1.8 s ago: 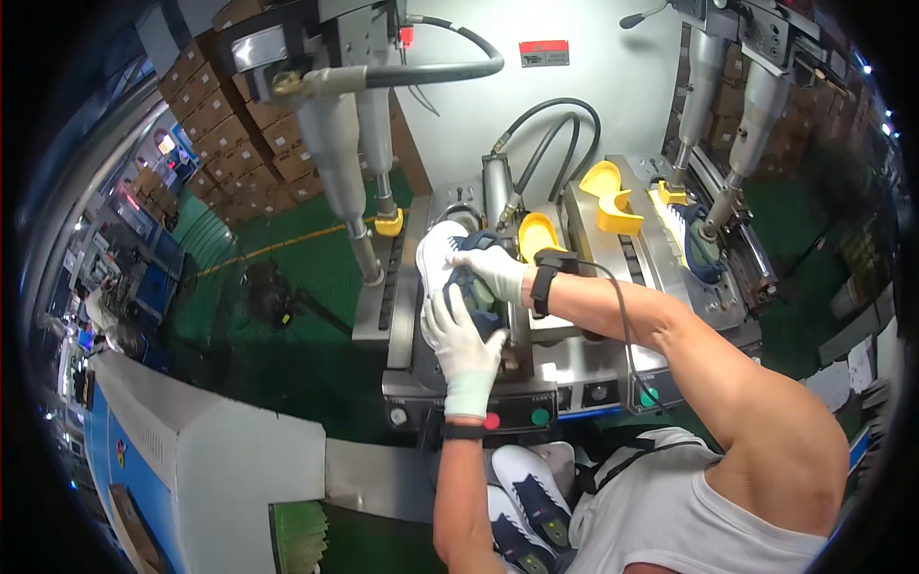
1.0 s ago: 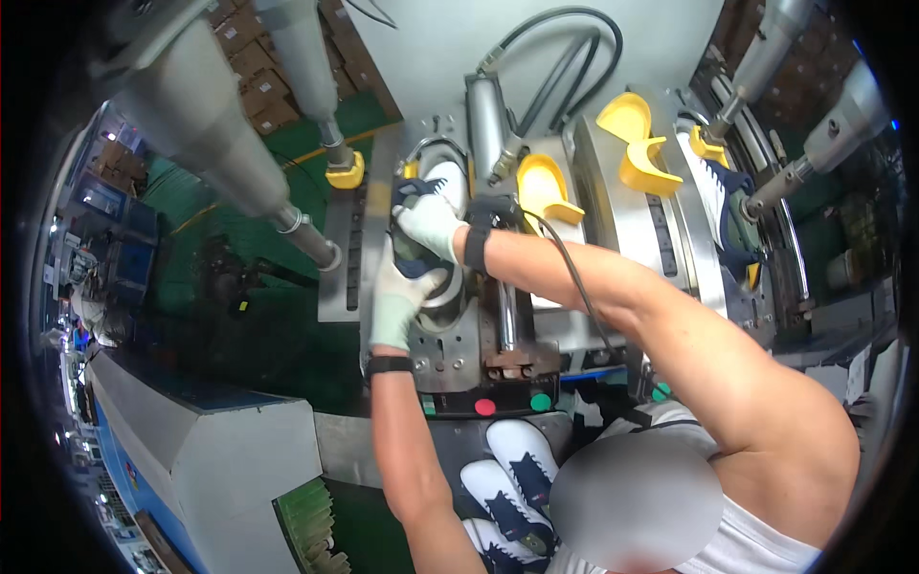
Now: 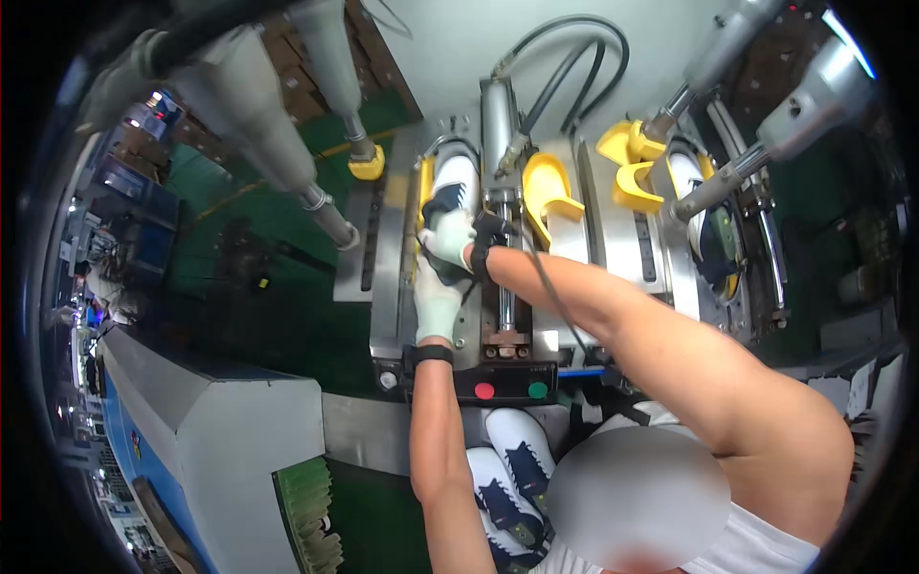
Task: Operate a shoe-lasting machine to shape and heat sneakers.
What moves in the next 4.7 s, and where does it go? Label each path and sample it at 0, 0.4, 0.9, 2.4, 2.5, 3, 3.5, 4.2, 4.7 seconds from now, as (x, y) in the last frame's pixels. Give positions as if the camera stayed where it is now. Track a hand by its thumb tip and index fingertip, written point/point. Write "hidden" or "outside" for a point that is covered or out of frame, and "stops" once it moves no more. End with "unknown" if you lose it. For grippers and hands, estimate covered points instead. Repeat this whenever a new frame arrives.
white and navy sneaker: (451, 208) (436, 259) stops
white and navy sneaker: (507, 551) (507, 551) (507, 551) (477, 546) (467, 553) outside (773, 522) (839, 464) (856, 449)
white and navy sneaker: (503, 498) (503, 498) (503, 498) (471, 520) (462, 538) outside hidden hidden hidden
left hand: (466, 278)/(430, 250) (436, 416)/(395, 397) (471, 562)/(447, 561) (482, 556)/(482, 556) (475, 563)/(471, 561) outside (756, 545)/(775, 517) (836, 476)/(855, 453) (837, 489)/(856, 464)
right hand: (418, 233)/(456, 219) (506, 364)/(495, 314) (564, 387)/(537, 369) (480, 489)/(481, 481) (480, 509)/(473, 501) outside unknown

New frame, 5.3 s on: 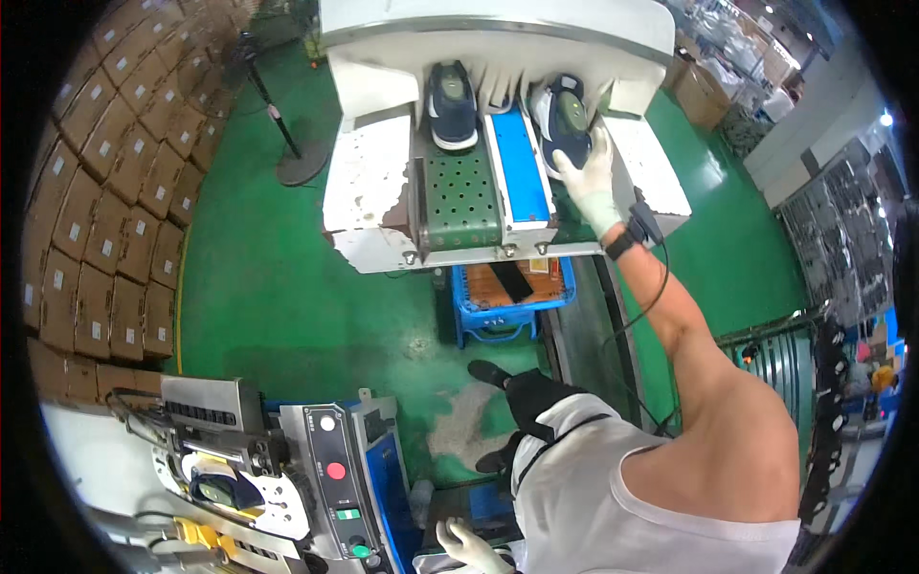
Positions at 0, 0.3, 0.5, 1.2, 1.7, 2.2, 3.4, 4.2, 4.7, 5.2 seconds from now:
white and navy sneaker: (561, 123) (568, 86) hidden hidden hidden (579, 328) hidden hidden hidden hidden
left hand: (454, 522)/(441, 522) (449, 495)/(437, 491) (476, 511)/(468, 513) outside outside outside outside outside outside outside
right hand: (556, 154)/(591, 128) (564, 102)/(583, 93) (494, 128)/(494, 114) (417, 502)/(398, 495) (466, 383)/(473, 378) (453, 463)/(448, 445) (434, 517)/(420, 507) outside outside outside

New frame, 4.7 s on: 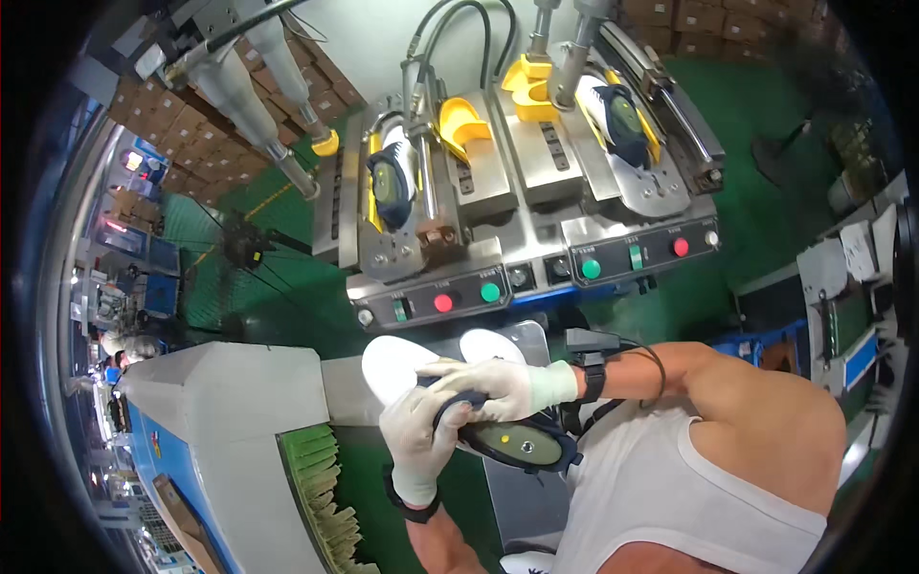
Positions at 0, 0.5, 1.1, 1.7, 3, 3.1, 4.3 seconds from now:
white and navy sneaker: (392, 179) (387, 177) (381, 193) (411, 402) (482, 440) stops
white and navy sneaker: (467, 405) (530, 125) (579, 154) (523, 212) (373, 156) (371, 157) (381, 164)
left hand: (468, 400)/(455, 393) (361, 182)/(345, 172) (358, 172)/(358, 179) (382, 431)/(400, 433) (375, 192)/(348, 178) (371, 188)/(344, 174) (407, 199)/(363, 188)
right hand: (462, 427)/(427, 395) (567, 137)/(544, 163) (588, 174)/(574, 190) (561, 142)/(539, 162) (353, 138)/(362, 155) (352, 134)/(361, 153) (364, 182)/(391, 147)

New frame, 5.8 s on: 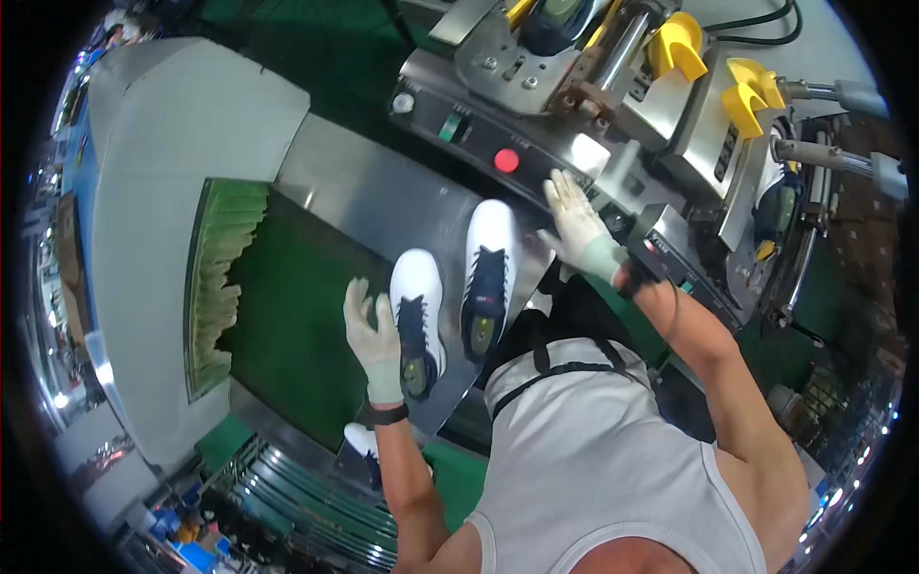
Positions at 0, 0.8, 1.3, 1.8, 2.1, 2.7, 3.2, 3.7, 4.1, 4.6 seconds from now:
white and navy sneaker: (416, 321) (413, 314) (413, 311) (405, 324) (455, 347) (704, 479) (735, 493) (746, 501) stops
white and navy sneaker: (488, 278) (485, 284) (497, 275) (505, 322) (564, 391) (687, 550) (683, 541) (699, 546) stops
left hand: (380, 300)/(356, 282) (437, 351)/(394, 339) (425, 346)/(395, 332) (405, 345)/(387, 331) (435, 373)/(425, 348) (688, 486)/(708, 465) (736, 495)/(753, 485) (697, 490)/(713, 482) (372, 348)/(362, 339) (296, 361)/(283, 355)
right hand: (552, 224)/(550, 176) (486, 320)/(518, 277) (481, 291)/(537, 276) (517, 330)/(523, 318) (577, 414)/(577, 398) (671, 561)/(674, 554) (690, 541)/(677, 554) (716, 524)/(722, 524) (615, 398)/(622, 375) (547, 362)/(558, 343)

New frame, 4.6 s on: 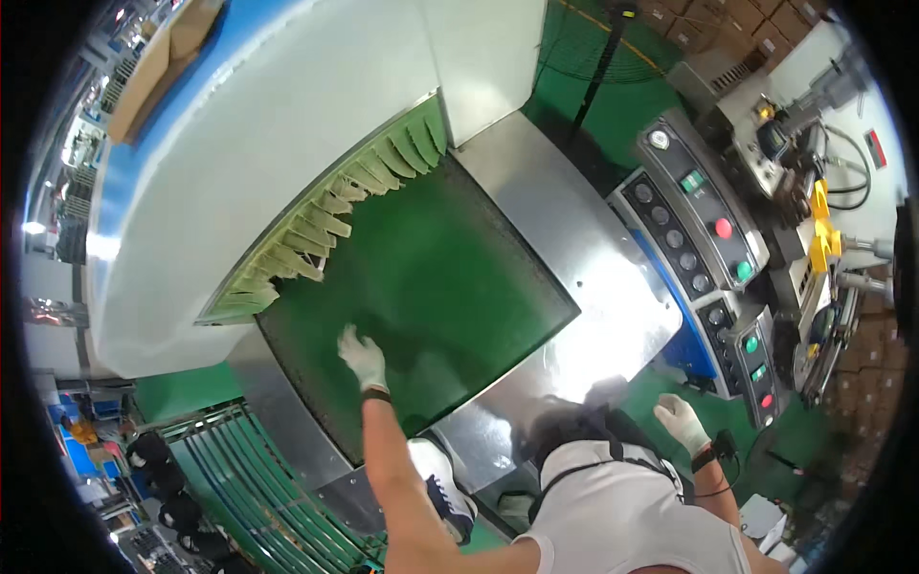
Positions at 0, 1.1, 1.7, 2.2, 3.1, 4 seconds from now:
white and navy sneaker: (821, 324) (821, 324) (821, 324) (821, 324) (812, 316) (770, 366)
white and navy sneaker: hidden (338, 293) (548, 345) (759, 411) (780, 455) (839, 369)
left hand: (364, 342)/(350, 328) (303, 295)/(307, 297) (539, 354)/(536, 350) (800, 373)/(825, 348) (825, 290)/(818, 287) (766, 363)/(762, 365)
right hand: (657, 411)/(662, 399) (637, 390)/(639, 386) (542, 384)/(559, 349) (751, 419)/(747, 402) (758, 493)/(754, 468) (843, 385)/(840, 375)

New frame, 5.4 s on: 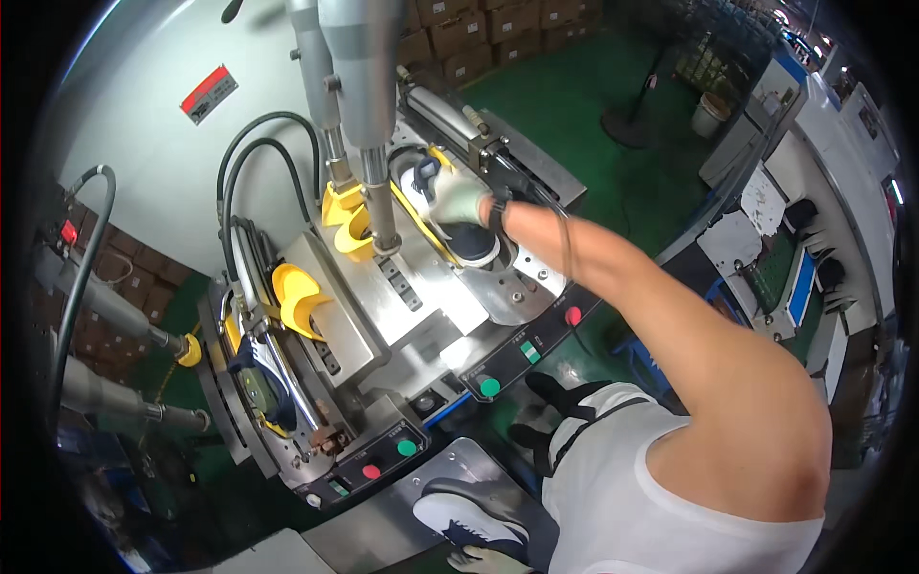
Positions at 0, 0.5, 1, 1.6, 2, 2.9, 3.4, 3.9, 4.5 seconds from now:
white and navy sneaker: (451, 212) (454, 204) (457, 200) (440, 239) (440, 239) hidden hidden hidden hidden
left hand: (466, 550)/(456, 551) (478, 535)/(460, 533) (492, 533)/(469, 547) (485, 517)/(462, 534) (475, 549)/(458, 551) outside outside outside outside
right hand: (426, 213)/(439, 186) (454, 206)/(465, 175) (460, 216)/(460, 183) (497, 398)/(464, 370) (536, 384)/(508, 361) (604, 406)/(602, 382) (569, 427)/(563, 407) (518, 524)/(497, 506) outside

